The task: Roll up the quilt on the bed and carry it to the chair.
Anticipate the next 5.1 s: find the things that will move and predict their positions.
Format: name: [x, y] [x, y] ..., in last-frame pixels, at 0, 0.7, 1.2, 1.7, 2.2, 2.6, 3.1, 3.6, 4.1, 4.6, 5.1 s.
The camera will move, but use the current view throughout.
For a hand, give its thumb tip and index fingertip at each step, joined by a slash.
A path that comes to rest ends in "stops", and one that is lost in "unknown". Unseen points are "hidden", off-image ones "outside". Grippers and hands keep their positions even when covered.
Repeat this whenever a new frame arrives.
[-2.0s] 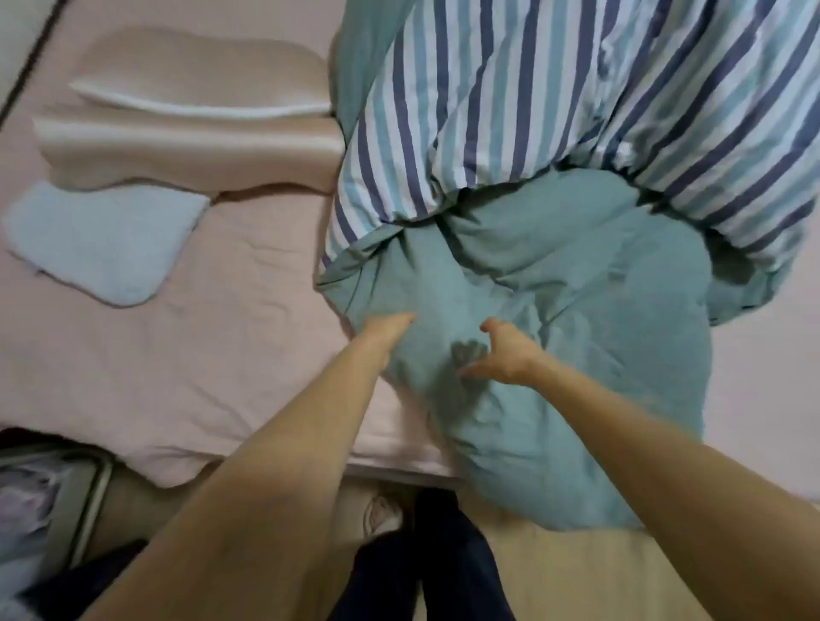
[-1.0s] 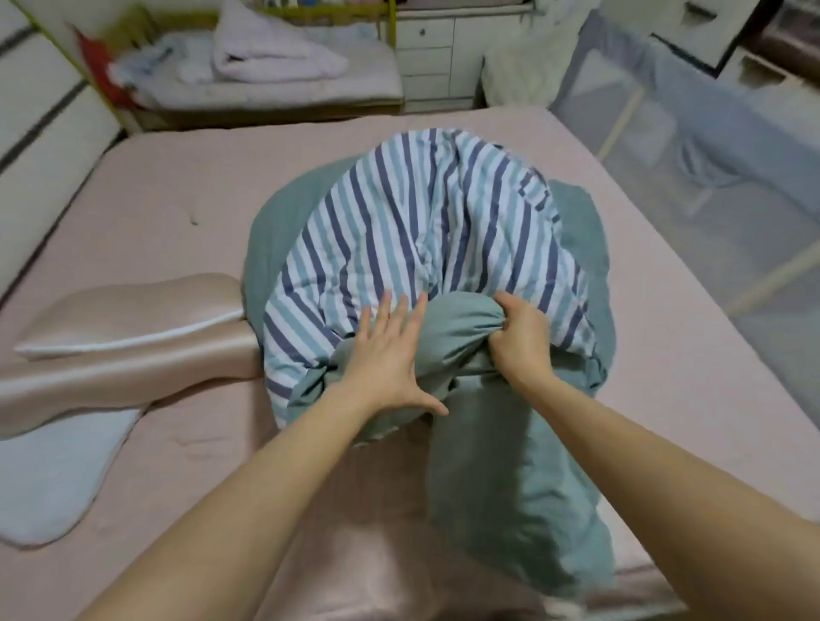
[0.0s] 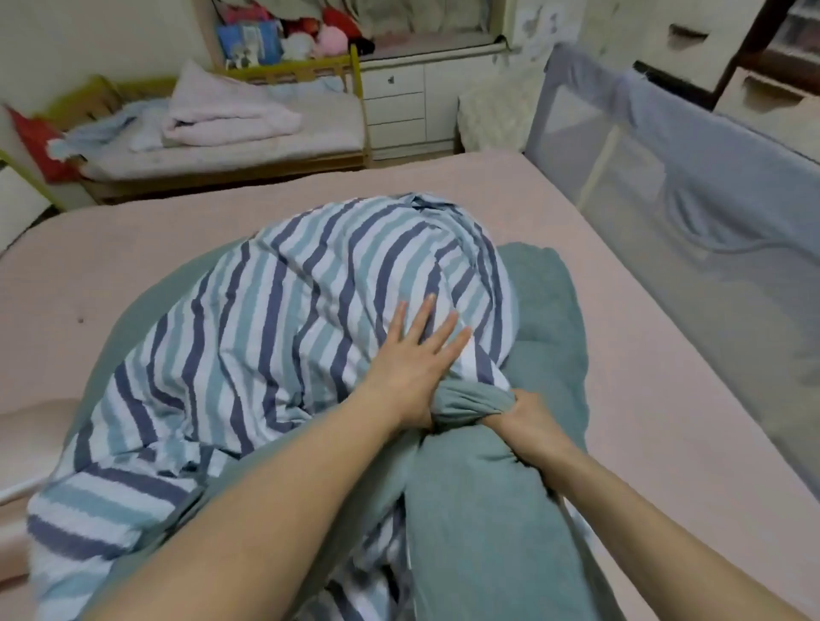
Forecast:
green and striped quilt: [346, 397] [379, 397] [338, 458] outside outside [321, 474] [315, 471] [327, 464] [334, 564] outside hidden
left hand: [436, 402]/[464, 322] [484, 426]/[507, 387] [397, 520]/[419, 419] unknown
right hand: [477, 417]/[469, 408] [517, 452]/[529, 446] [488, 551]/[506, 566] unknown

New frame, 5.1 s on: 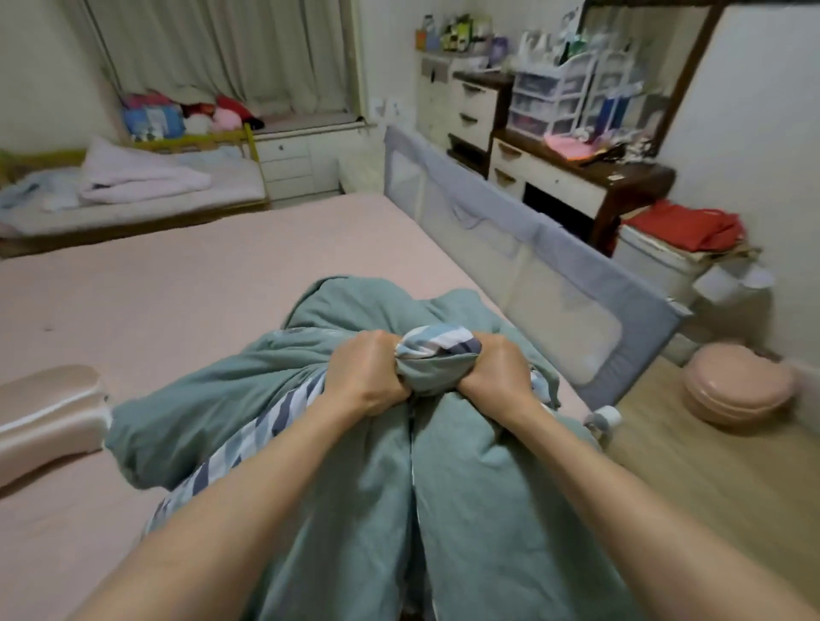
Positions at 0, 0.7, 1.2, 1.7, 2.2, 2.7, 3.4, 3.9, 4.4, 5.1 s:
green and striped quilt: [397, 448] outside outside outside outside [753, 177] [690, 311] [655, 369] [642, 382] [644, 348]
left hand: [411, 371]/[399, 369] outside outside outside outside [749, 103]/[750, 99] [698, 300]/[689, 299] [686, 369]/[677, 366] [659, 376]/[654, 370] [650, 334]/[643, 328]
right hand: [449, 365]/[457, 365] outside outside outside outside [743, 115]/[740, 110] unknown

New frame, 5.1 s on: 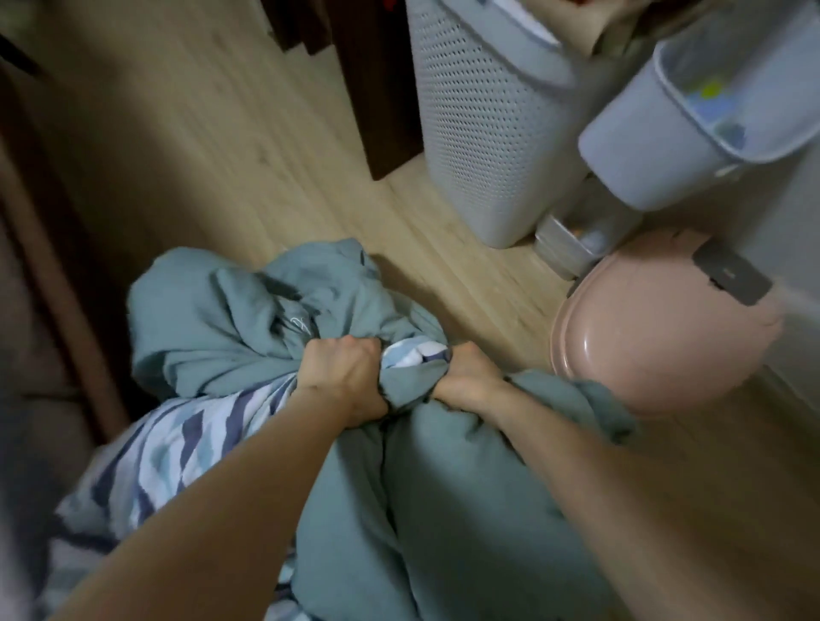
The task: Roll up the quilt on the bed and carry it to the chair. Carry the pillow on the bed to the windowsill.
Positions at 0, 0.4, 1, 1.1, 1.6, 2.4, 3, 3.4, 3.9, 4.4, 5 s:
green and striped quilt: [359, 435] hidden hidden hidden hidden hidden outside outside outside outside outside

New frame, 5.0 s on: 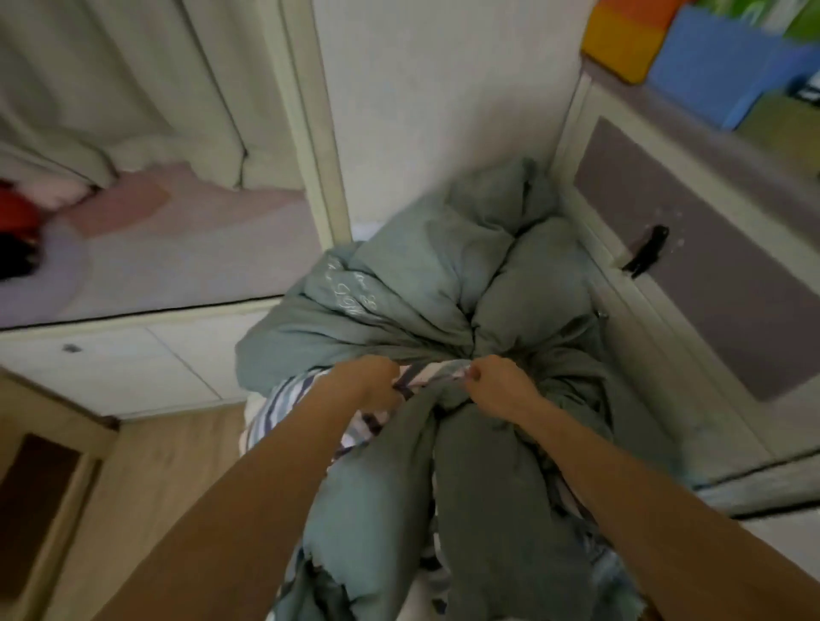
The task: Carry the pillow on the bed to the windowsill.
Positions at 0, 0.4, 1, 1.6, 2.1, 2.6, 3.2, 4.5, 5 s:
green and striped quilt: [455, 378] [384, 374] stops
left hand: [401, 387]/[395, 368] outside unknown
right hand: [466, 376]/[475, 390] [82, 565]/[90, 573] unknown

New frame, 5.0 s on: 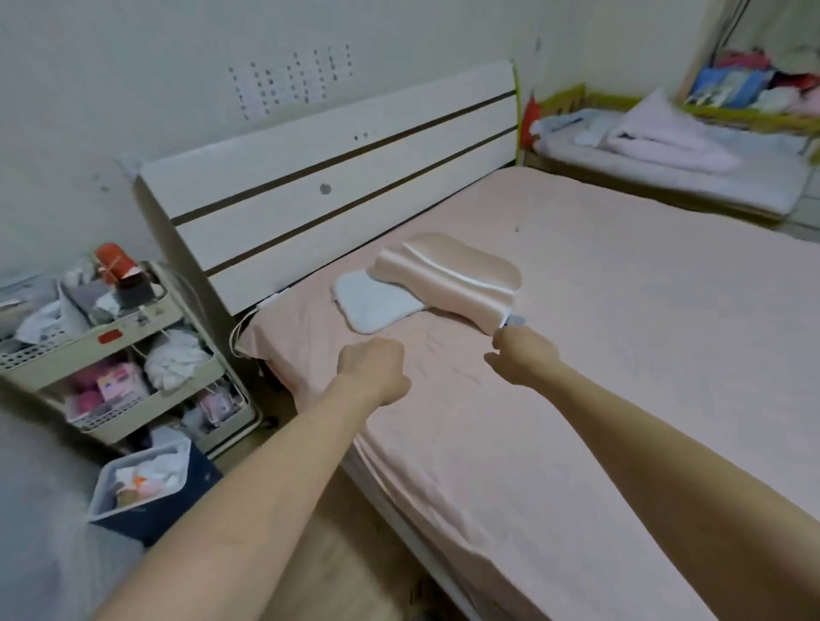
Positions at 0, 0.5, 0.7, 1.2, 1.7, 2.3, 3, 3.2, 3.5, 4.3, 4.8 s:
pink satin pillow: [448, 278] [448, 278] [448, 278] [448, 278] [451, 278] [474, 306] [480, 585] outside hidden hidden hidden
small white quilted pillow: [374, 300] [374, 300] [374, 300] [374, 300] [371, 287] [379, 228] [447, 347] [516, 566] outside hidden hidden
left hand: [400, 370]/[395, 353] [353, 299]/[353, 297] [358, 294]/[358, 291] [387, 324]/[388, 292] [393, 296]/[394, 280] [405, 219]/[409, 195] [513, 363]/[569, 371] outside unknown
right hand: [494, 351]/[499, 347] [415, 297]/[421, 286] [410, 294]/[417, 275] [435, 297]/[434, 269] [429, 288]/[438, 278] [475, 262]/[487, 270] [532, 547]/[560, 603] outside unknown

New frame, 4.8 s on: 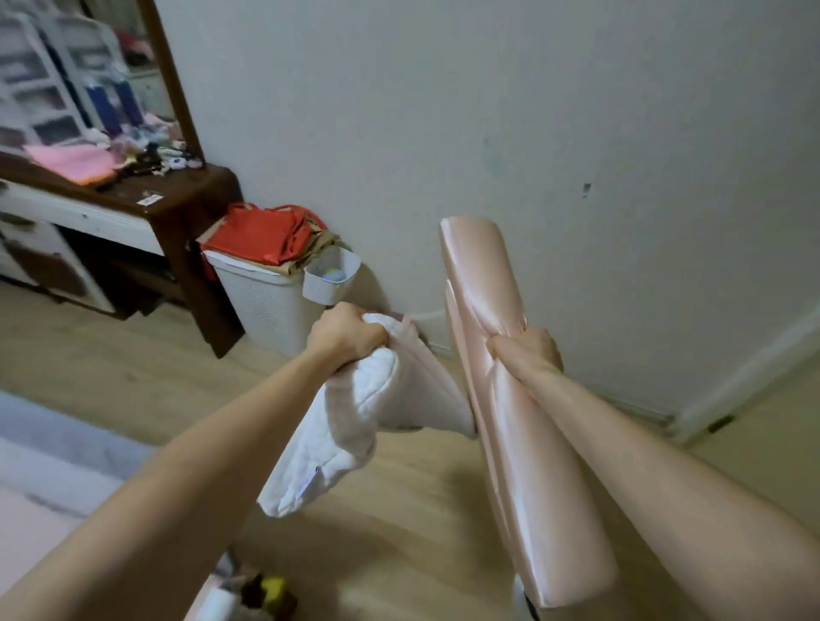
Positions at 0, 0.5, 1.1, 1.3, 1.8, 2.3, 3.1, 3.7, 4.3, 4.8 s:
pink satin pillow: [519, 410] [357, 269] [160, 176] [104, 158] outside outside outside outside outside outside
small white quilted pillow: [365, 403] [250, 277] [46, 181] outside outside outside outside outside outside outside
left hand: [384, 338]/[374, 342] [255, 238]/[251, 243] [20, 152]/[7, 145] outside outside outside outside outside outside outside
right hand: [496, 348]/[510, 342] [334, 238]/[338, 238] [124, 150]/[129, 154] [59, 130]/[67, 136] outside outside outside outside outside outside

